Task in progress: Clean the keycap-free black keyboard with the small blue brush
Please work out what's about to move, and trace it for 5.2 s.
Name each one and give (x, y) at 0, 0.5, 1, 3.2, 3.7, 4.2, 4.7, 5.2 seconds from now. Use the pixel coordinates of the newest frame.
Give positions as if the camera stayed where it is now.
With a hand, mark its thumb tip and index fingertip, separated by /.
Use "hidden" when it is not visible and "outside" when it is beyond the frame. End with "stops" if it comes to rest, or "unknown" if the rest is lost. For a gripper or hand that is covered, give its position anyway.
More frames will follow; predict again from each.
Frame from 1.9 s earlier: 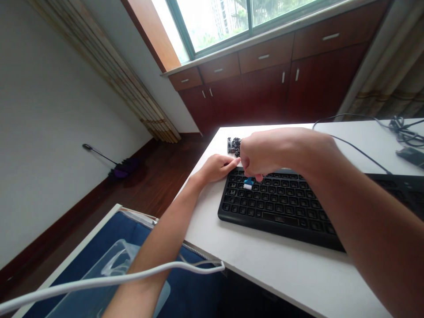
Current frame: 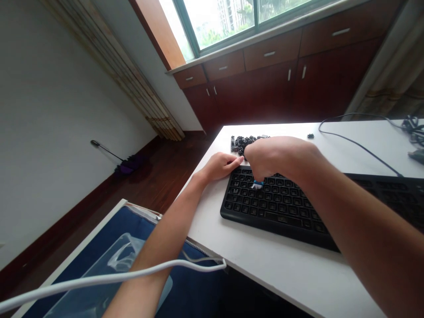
small blue brush with white bristles: (259, 182) (258, 182) (258, 182) (242, 175) (234, 177) (247, 179) (227, 173) (253, 180)
left hand: (241, 161)/(230, 170) (241, 161)/(229, 170) (240, 162)/(231, 170) (241, 162)/(233, 171) (239, 165)/(234, 170) (242, 161)/(233, 172) (237, 165)/(237, 165) (242, 161)/(231, 171)
right hand: (265, 179)/(261, 174) (262, 180)/(261, 172) (263, 180)/(262, 175) (246, 168)/(253, 170) (242, 170)/(245, 173) (253, 171)/(255, 174) (233, 172)/(237, 174) (262, 170)/(264, 172)

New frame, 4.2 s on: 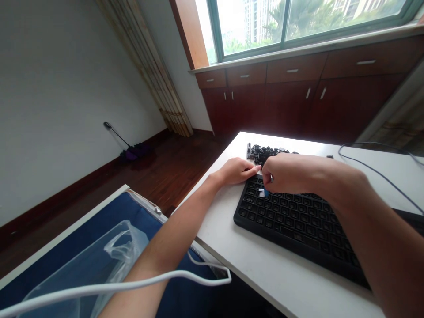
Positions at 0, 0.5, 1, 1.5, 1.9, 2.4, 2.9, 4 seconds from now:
small blue brush with white bristles: (267, 189) (249, 179) (274, 191) (275, 196) (276, 201) (296, 205) (306, 206) (298, 199)
left hand: (260, 170)/(247, 178) (252, 173)/(251, 173) (259, 169)/(245, 177) (251, 175)/(245, 177) (260, 168)/(244, 174) stops
right hand: (275, 182)/(276, 186) (256, 179)/(259, 182) (285, 182)/(288, 185) (270, 193)/(260, 195) (290, 222)/(275, 212) (295, 214)/(288, 204) (307, 202)/(301, 212) (299, 206)/(286, 197)

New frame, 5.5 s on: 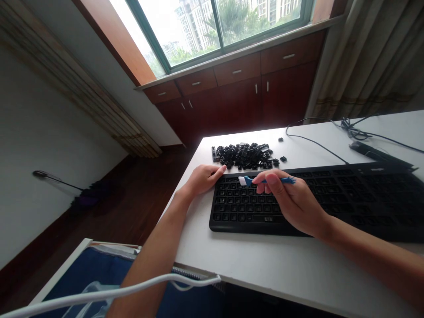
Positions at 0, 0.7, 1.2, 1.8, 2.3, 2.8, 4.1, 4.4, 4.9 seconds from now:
small blue brush with white bristles: (264, 181) (261, 184) (260, 193) (256, 191) (252, 189) (251, 193) (254, 189) (256, 185) (259, 190)
right hand: (269, 181)/(256, 184) (264, 184)/(255, 188) (256, 191)/(255, 200) (255, 192)/(253, 194) (255, 195)/(246, 190) (254, 199)/(244, 196) (256, 195)/(248, 190) (259, 193)/(250, 187) (262, 194)/(253, 189)

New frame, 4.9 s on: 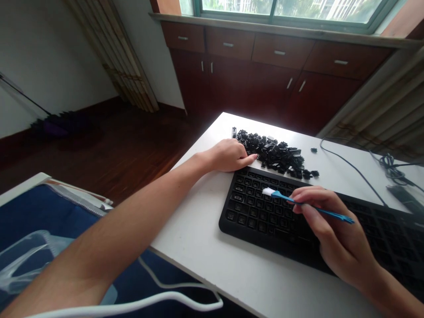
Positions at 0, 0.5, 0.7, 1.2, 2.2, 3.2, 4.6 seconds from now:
small blue brush with white bristles: (303, 205) (299, 206) (300, 207) (298, 209) (297, 209) (288, 217) (300, 210)
right hand: (305, 211)/(297, 202) (300, 216)/(288, 204) (302, 215)/(292, 208) (299, 218)/(288, 207) (301, 220)/(284, 200) (291, 227)/(278, 221) (299, 219)/(294, 209)

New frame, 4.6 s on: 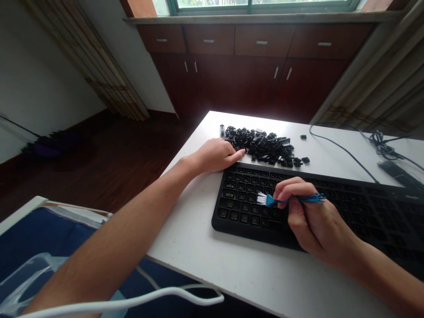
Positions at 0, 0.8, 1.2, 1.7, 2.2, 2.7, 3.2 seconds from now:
small blue brush with white bristles: (289, 200) (292, 198) (292, 189) (284, 191) (280, 201) (272, 207) (276, 200)
right hand: (289, 209)/(282, 200) (290, 204)/(285, 200) (296, 190)/(284, 186) (286, 197)/(281, 189) (279, 210)/(276, 205) (279, 219)/(265, 205) (280, 209)/(269, 195)

